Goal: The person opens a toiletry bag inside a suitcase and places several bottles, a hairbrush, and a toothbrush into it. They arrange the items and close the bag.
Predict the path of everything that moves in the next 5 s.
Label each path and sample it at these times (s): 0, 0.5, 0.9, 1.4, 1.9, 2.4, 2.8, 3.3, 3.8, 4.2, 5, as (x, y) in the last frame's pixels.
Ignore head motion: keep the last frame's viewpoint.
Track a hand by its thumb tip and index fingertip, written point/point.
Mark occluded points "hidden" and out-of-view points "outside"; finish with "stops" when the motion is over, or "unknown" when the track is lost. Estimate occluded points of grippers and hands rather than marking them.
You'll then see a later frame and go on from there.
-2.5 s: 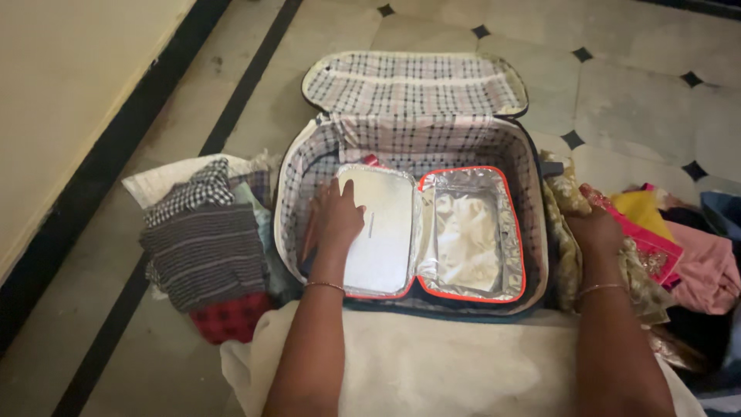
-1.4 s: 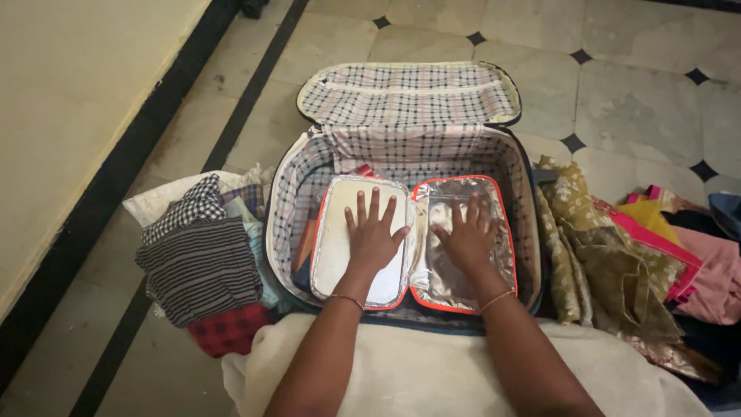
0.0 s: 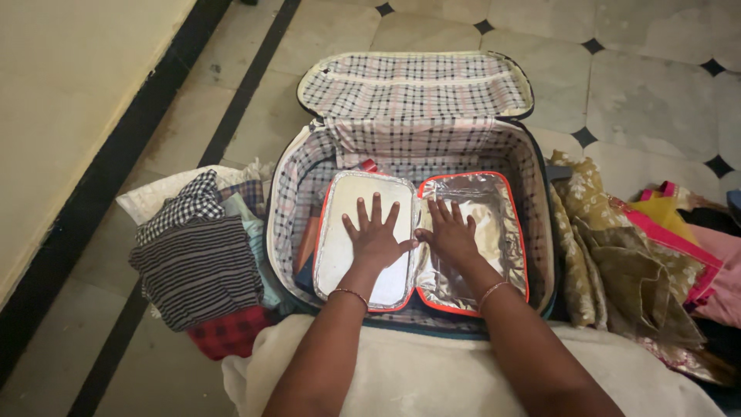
orange-trimmed toiletry bag with silver lining: (421, 242) (422, 240) (422, 239) (421, 240) (421, 239) (422, 241) (423, 240) (425, 242) (425, 238) (426, 218) (436, 213)
left hand: (418, 244)/(395, 202) (418, 243)/(395, 200) (418, 242)/(394, 200) (415, 243)/(394, 201) (413, 240)/(390, 197) (388, 226)/(362, 184) (378, 221)/(344, 185) (360, 231)/(329, 187) (334, 209)/(333, 179) (358, 188)/(347, 163) (380, 184)/(380, 172)
right hand: (416, 233)/(432, 199) (416, 232)/(432, 197) (416, 231)/(432, 196) (414, 232)/(432, 197) (415, 231)/(432, 197) (415, 232)/(432, 197) (415, 231)/(433, 196) (414, 234)/(431, 198) (415, 232)/(427, 203) (427, 217)/(432, 194) (432, 203)/(427, 191)

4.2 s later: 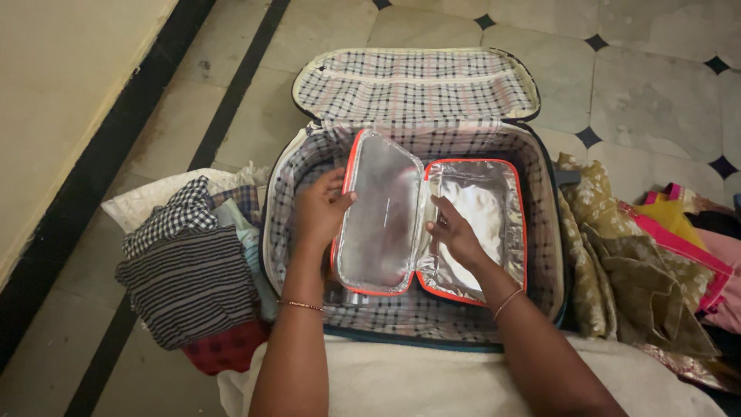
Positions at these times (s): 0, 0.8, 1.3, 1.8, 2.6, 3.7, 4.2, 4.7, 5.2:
orange-trimmed toiletry bag with silver lining: (428, 226) (440, 223) (447, 225) (464, 226) (465, 230) (448, 229) (455, 230) (451, 224) (447, 226)
pink Vaseline lotion bottle: hidden hidden hidden (397, 223) (397, 212) (382, 180) (442, 213) (465, 211) (466, 269)
left hand: (357, 196)/(345, 169) (380, 192)/(380, 179) (385, 197)/(386, 191) (404, 240)/(381, 193) (391, 230)/(388, 209) (364, 180)/(378, 169) (427, 215)/(431, 207) (429, 214)/(417, 175) (421, 219)/(385, 164)
right hand: (429, 224)/(433, 199) (436, 211)/(429, 198) (371, 281)/(405, 215) (420, 287)/(457, 231) (393, 296)/(429, 235) (401, 279)/(416, 237) (442, 241)/(433, 225) (470, 229)/(471, 219) (470, 261)/(471, 261)

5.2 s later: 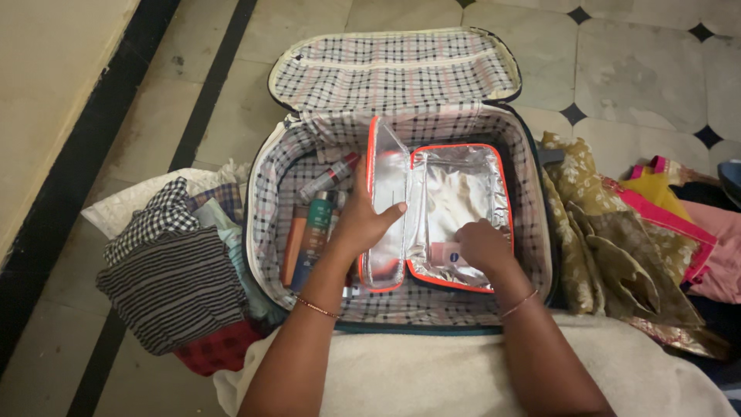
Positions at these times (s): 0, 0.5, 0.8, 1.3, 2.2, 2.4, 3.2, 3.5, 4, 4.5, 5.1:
orange-trimmed toiletry bag with silver lining: (431, 213) (427, 212) (423, 213) (423, 214) (423, 211) (424, 212) (417, 209) (409, 204) (396, 207) (389, 210) (382, 212)
red and silver spray can: (338, 275) (338, 275) (338, 275) (338, 275) (344, 277) (357, 284) (459, 231) (451, 229) (445, 229) (455, 230) (448, 232)
left hand: (405, 207)/(366, 154) (370, 203)/(360, 159) (358, 190)/(348, 154) (367, 187)/(341, 152) (362, 185)/(348, 156) (356, 184)/(348, 159) (354, 183)/(346, 151) (342, 176)/(336, 146) (323, 181)/(316, 151) (436, 233)/(447, 202) (447, 256)/(457, 220)
right hand: (459, 247)/(460, 246) (452, 252)/(449, 249) (448, 255)/(449, 253) (405, 311)/(399, 308) (345, 304)/(341, 292) (360, 315)/(359, 307) (493, 249)/(478, 220) (486, 239)/(472, 219) (480, 233)/(481, 213) (480, 221)/(481, 219) (491, 225)/(483, 215)

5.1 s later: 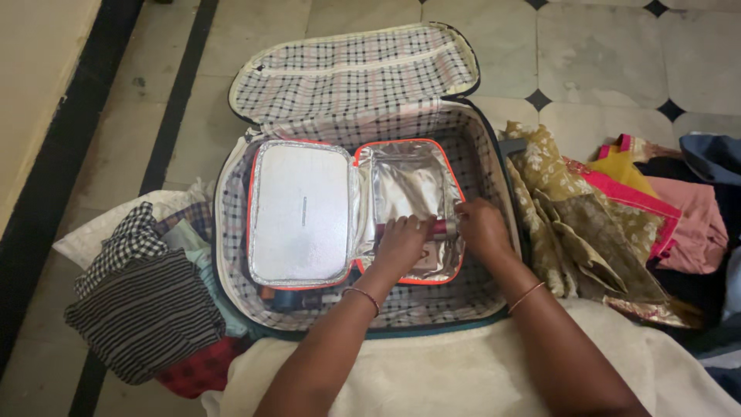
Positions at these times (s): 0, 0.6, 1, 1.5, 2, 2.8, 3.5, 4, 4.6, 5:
orange-trimmed toiletry bag with silver lining: (357, 213) (356, 219) (359, 217) (363, 220) (366, 218) (404, 213) (406, 211) (406, 214) (367, 221) (367, 221)
red and silver spray can: (421, 229) (422, 243) (419, 248) stops
teal, peach and blue bottle: (285, 299) (285, 299) (285, 299) (285, 299) (285, 299) (285, 299) (297, 246) (267, 210) (222, 160) (386, 199)
left hand: (424, 253)/(431, 215) (417, 253)/(432, 226) (320, 212)/(295, 187) (279, 233)/(238, 230) (280, 221)/(255, 238) (349, 212)/(362, 220) (306, 226)/(288, 211) (277, 189)/(237, 169) (235, 178)/(172, 182) (361, 196)/(340, 184)
right hand: (466, 218)/(458, 208) (466, 217)/(459, 209) (464, 216)/(458, 208) (469, 217)/(459, 203) (456, 222)/(462, 209) (437, 222)/(419, 210) (442, 244)/(426, 200) (408, 289)/(393, 241) (405, 258)/(403, 232) (444, 211)/(454, 182)

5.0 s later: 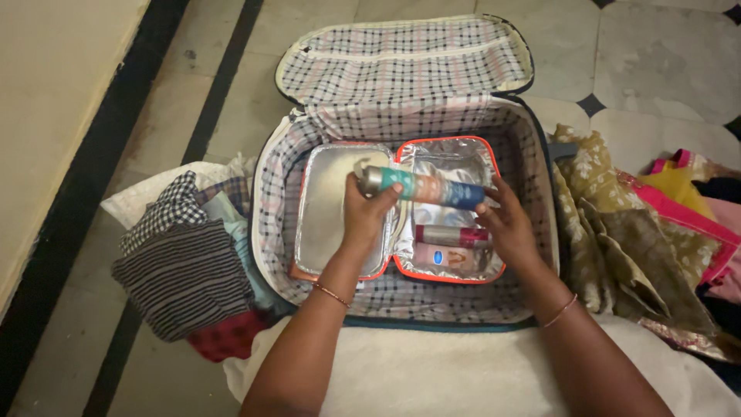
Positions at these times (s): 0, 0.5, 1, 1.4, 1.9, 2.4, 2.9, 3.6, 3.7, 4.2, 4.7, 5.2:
orange-trimmed toiletry bag with silver lining: (398, 210) (398, 210) (404, 214) (401, 220) (401, 221) (396, 221) stops
teal, peach and blue bottle: (424, 189) (439, 203) (456, 209) (457, 216) (455, 221) (459, 226) (458, 227) (455, 226) (454, 226) (449, 225) (488, 210) (486, 208)
left hand: (397, 184)/(376, 171) (418, 207)/(398, 196) (429, 218)/(401, 174) (410, 219)/(415, 199) (412, 219)/(414, 210) (439, 256)/(454, 218) (446, 259)/(460, 219) (439, 248)/(450, 215) (431, 250)/(440, 215) (434, 241)/(435, 238) (420, 241)/(427, 235) (426, 246)/(433, 237)
right hand: (479, 208)/(491, 180) (468, 228)/(472, 192) (484, 230)/(489, 196) (488, 233)/(486, 206) (495, 237)/(488, 206) (500, 229)/(490, 207) (513, 217)/(514, 222) (508, 213)/(507, 213) (500, 216)/(494, 205) (480, 241)/(472, 213) (487, 239)/(501, 217) (485, 235)/(503, 214)

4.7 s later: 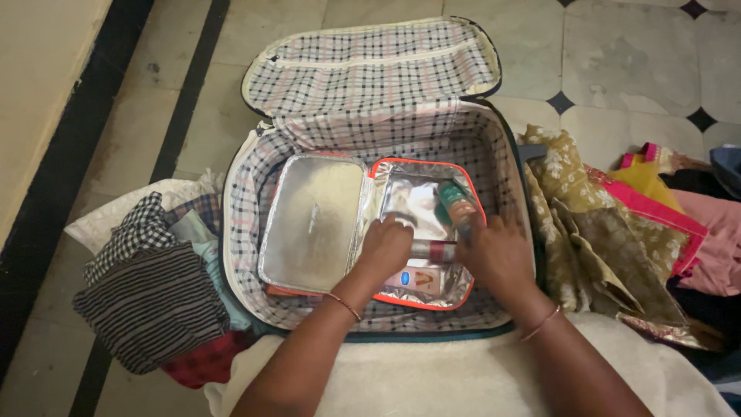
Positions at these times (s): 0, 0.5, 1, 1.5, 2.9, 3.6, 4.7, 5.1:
red and silver spray can: (425, 250) (427, 249) (399, 234) (409, 245) (440, 212) (437, 219) (407, 221) (398, 223)
teal, peach and blue bottle: (462, 213) (460, 211) (430, 215) (406, 218) (395, 214) (390, 213) stops
left hand: (399, 246)/(406, 239) (405, 251)/(412, 242) (385, 210)/(395, 202) (397, 217)/(404, 210) (405, 242)/(397, 225) (401, 235)/(400, 224) (310, 227)/(266, 207) (305, 224)/(260, 212)
right hand: (463, 242)/(476, 219) (461, 237)/(478, 215) (435, 244)/(436, 230) (420, 263)/(418, 227) (438, 237)/(447, 207) (445, 236)/(442, 213) (409, 243)/(415, 212) (416, 251)/(415, 219)

